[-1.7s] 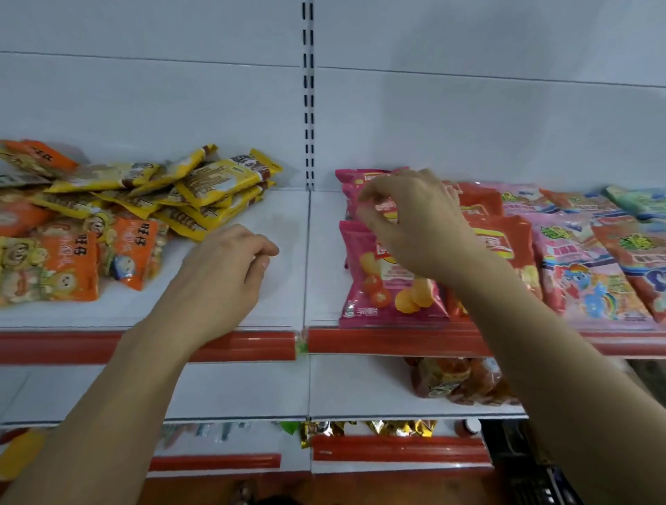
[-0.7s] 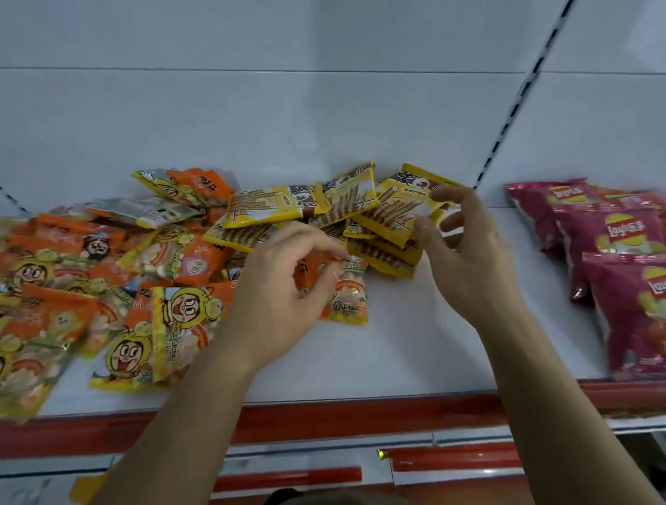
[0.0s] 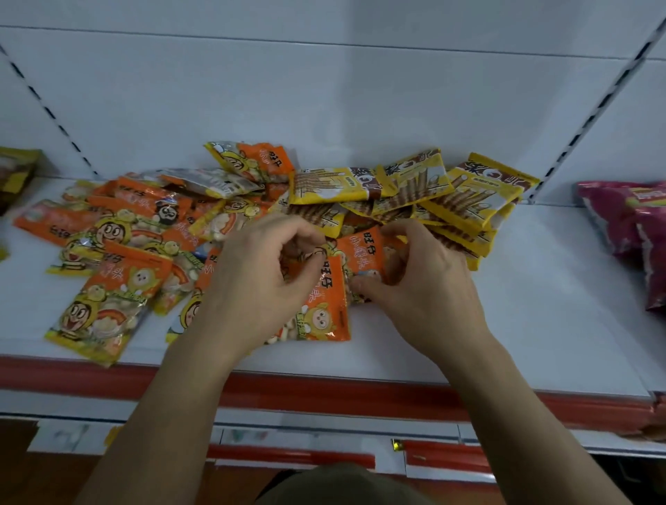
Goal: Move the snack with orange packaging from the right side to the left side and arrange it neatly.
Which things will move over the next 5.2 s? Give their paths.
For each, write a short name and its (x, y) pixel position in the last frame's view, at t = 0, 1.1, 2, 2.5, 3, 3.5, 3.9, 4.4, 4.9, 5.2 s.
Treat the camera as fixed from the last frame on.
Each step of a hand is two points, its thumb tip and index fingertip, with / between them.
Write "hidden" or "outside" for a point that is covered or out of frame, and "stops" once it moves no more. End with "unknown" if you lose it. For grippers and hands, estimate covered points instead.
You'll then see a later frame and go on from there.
orange snack packet: (364, 260) (480, 244) (540, 222) (548, 219) (553, 221) (567, 222) (559, 214) stops
yellow biscuit stick packet: (479, 194) (479, 194) (479, 194) (479, 194) (479, 194) (479, 194) (479, 194) (426, 191) (383, 188) (398, 187)
left hand: (316, 254)/(324, 244) (425, 235)/(436, 235) (543, 243)/(541, 247) (540, 236)/(536, 218) (547, 237)/(546, 225) (550, 246)/(555, 228) (563, 214)/(562, 212) (348, 257)/(330, 206) (298, 230)/(288, 197) (320, 233)/(312, 224)
right hand: (348, 276)/(381, 228) (553, 208)/(539, 224) (570, 175)/(559, 172) (588, 175)/(582, 174) (578, 181)/(572, 179) (653, 169)/(611, 178) (573, 159)/(561, 160) (419, 195)/(448, 162) (380, 180)/(418, 154) (416, 221)/(436, 209)

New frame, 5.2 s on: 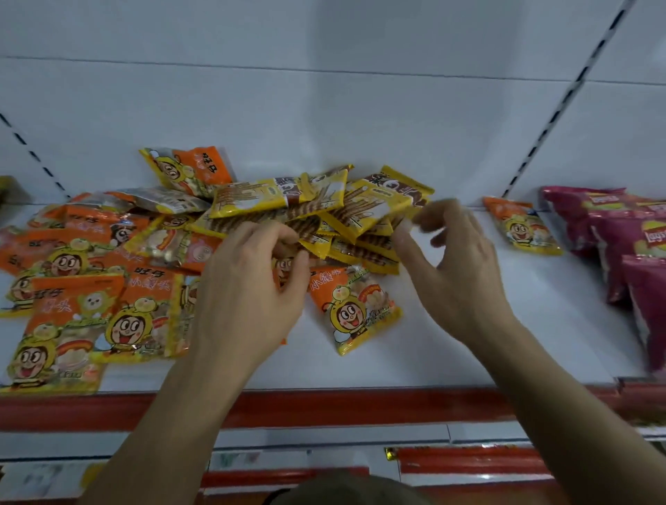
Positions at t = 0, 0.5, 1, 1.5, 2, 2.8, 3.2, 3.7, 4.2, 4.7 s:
orange snack packet: (353, 305) (370, 293) (413, 281) (535, 235) (533, 237) (537, 256) (545, 254) (540, 233) stops
orange snack packet: (187, 312) (187, 312) (187, 312) (187, 312) (187, 312) (187, 312) (187, 312) (187, 312) (187, 312) (289, 265)
left hand: (305, 249)/(297, 240) (344, 255)/(336, 243) (406, 241)/(408, 229) (511, 235)/(502, 233) (511, 252)/(513, 262) (534, 276)/(526, 279) (546, 274)/(530, 275) (412, 257)/(406, 267) (229, 309)/(227, 290) (197, 278)/(189, 247)
right hand: (395, 233)/(413, 221) (397, 286)/(413, 261) (459, 252)/(453, 273) (610, 187)/(611, 202) (564, 198)/(562, 199) (543, 212)/(547, 212) (547, 212)/(541, 206) (437, 222)/(432, 222) (267, 289)/(290, 304) (311, 255)/(312, 245)

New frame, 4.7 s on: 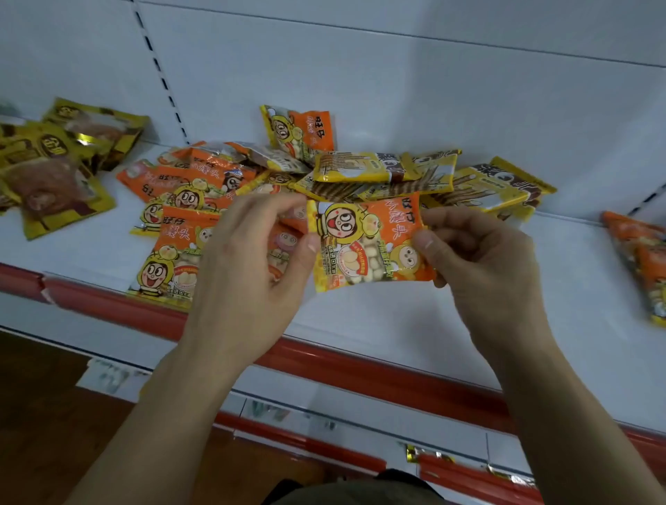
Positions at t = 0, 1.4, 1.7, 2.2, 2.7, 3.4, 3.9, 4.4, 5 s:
orange snack packet: (369, 242) outside outside outside outside stops
orange snack packet: (282, 253) (282, 253) (282, 253) (282, 253) (282, 253) (231, 258) (257, 217) (543, 231) outside
left hand: (310, 230)/(304, 200) (656, 332)/(645, 345) outside/(661, 350) outside (441, 272)/(423, 252) (239, 262)/(224, 224) (251, 223)/(243, 178) (449, 238)/(455, 230) outside
right hand: (417, 230)/(419, 221) outside outside outside (487, 261)/(476, 248) (259, 246)/(293, 234) (316, 213)/(345, 187) (587, 217)/(585, 222) outside

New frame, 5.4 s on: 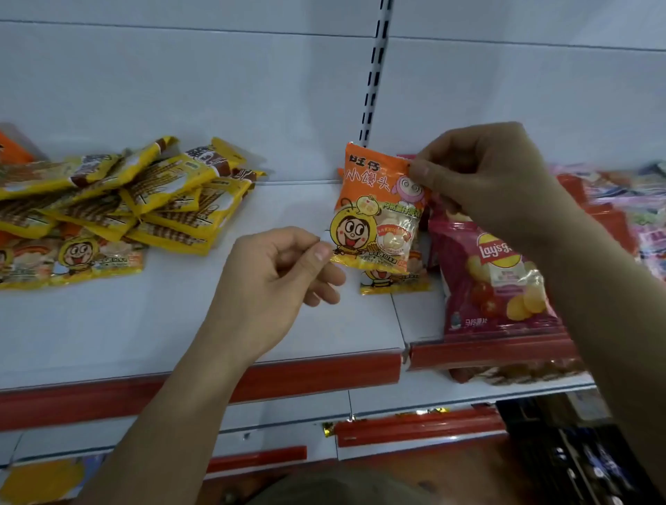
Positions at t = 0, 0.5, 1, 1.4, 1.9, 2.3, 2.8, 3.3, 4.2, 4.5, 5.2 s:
orange snack packet: (379, 209) (395, 268) (398, 286) stops
orange snack packet: outside outside outside outside outside outside outside (119, 220) (316, 194) (317, 196) (281, 180)
left hand: (319, 248)/(332, 265) (372, 305)/(359, 325) (380, 321)/(366, 320) (334, 294)/(323, 295) outside outside outside outside/(3, 215) (291, 212)/(288, 202) (287, 203)/(286, 190) outside
right hand: (414, 169)/(416, 179) (403, 222)/(405, 222) (409, 238)/(411, 232) (385, 230)/(388, 218) (51, 274)/(64, 260) outside outside (158, 199)/(139, 213) (345, 145)/(336, 152) (340, 150)/(343, 147) outside

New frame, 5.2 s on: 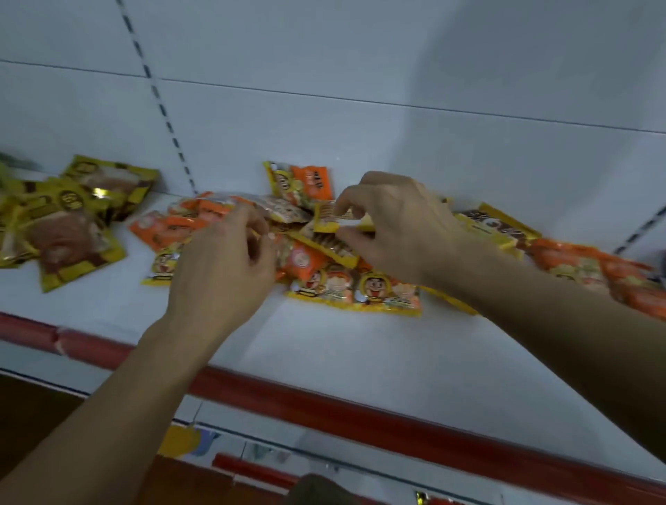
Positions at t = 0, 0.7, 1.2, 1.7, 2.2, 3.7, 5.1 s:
orange snack packet: (295, 256) (265, 222) (393, 237) (603, 275) (579, 304) hidden (594, 286)
orange snack packet: (273, 208) hidden hidden hidden hidden (249, 209) (522, 305)
left hand: (266, 235)/(266, 232) (240, 209)/(252, 206) (339, 211)/(345, 205) (572, 287)/(580, 291) (561, 322)/(564, 317) (228, 264)/(237, 257) (468, 274)/(461, 276)
right hand: (335, 225)/(335, 209) (290, 228)/(287, 210) (458, 240)/(457, 246) (644, 247)/(641, 249) (607, 261)/(595, 264) (280, 217)/(272, 204) (575, 305)/(561, 315)

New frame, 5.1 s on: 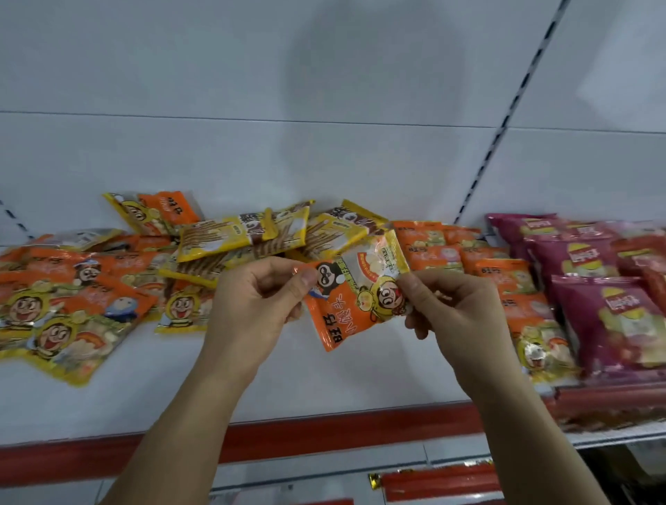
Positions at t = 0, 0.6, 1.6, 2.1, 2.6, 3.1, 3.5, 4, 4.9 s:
orange snack packet: (356, 288) (500, 271) (474, 287) (473, 298) (468, 300) (439, 282) hidden hidden hidden
orange snack packet: (83, 333) (83, 333) (83, 333) (83, 333) (83, 333) (87, 331) (90, 329) (88, 307) (422, 309)
left hand: (313, 271)/(315, 273) (436, 226)/(428, 229) (422, 309)/(412, 310) (436, 322)/(431, 329) (423, 320)/(420, 330) (137, 279)/(135, 285) (73, 333)/(53, 307) (55, 314)/(62, 301) (364, 332)/(365, 327)
right hand: (408, 276)/(398, 288) (463, 256)/(457, 242) (461, 240)/(461, 241) (458, 251)/(456, 253) (454, 242)/(455, 242) (226, 233)/(240, 247) (115, 290)/(140, 282) (140, 274)/(133, 284) (467, 276)/(465, 282)

